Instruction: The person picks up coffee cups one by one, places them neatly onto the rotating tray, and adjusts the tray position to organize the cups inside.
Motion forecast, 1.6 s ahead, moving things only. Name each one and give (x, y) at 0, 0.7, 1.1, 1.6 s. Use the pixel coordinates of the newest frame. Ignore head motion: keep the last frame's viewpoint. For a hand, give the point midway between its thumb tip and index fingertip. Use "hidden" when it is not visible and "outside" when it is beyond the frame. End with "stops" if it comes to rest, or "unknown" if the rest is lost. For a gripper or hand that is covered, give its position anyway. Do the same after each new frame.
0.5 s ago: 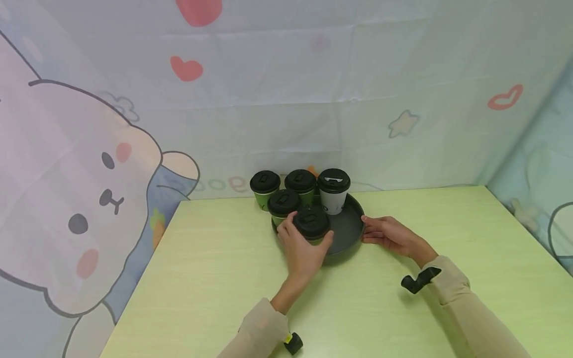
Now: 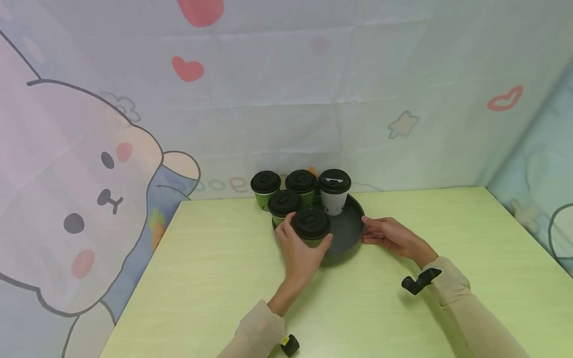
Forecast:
green coffee cup with black lid: (312, 228) (312, 230) (310, 229) (300, 227)
left hand: (309, 220) (266, 215) (272, 230) (275, 229)

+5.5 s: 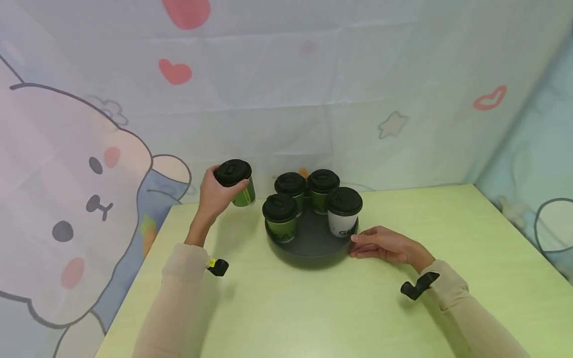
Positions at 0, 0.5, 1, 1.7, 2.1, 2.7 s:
green coffee cup with black lid: (236, 182) (240, 178) (282, 196) (316, 222) (321, 229) (319, 232)
left hand: (235, 173) (238, 168) (278, 185) (312, 211) (316, 219) (315, 223)

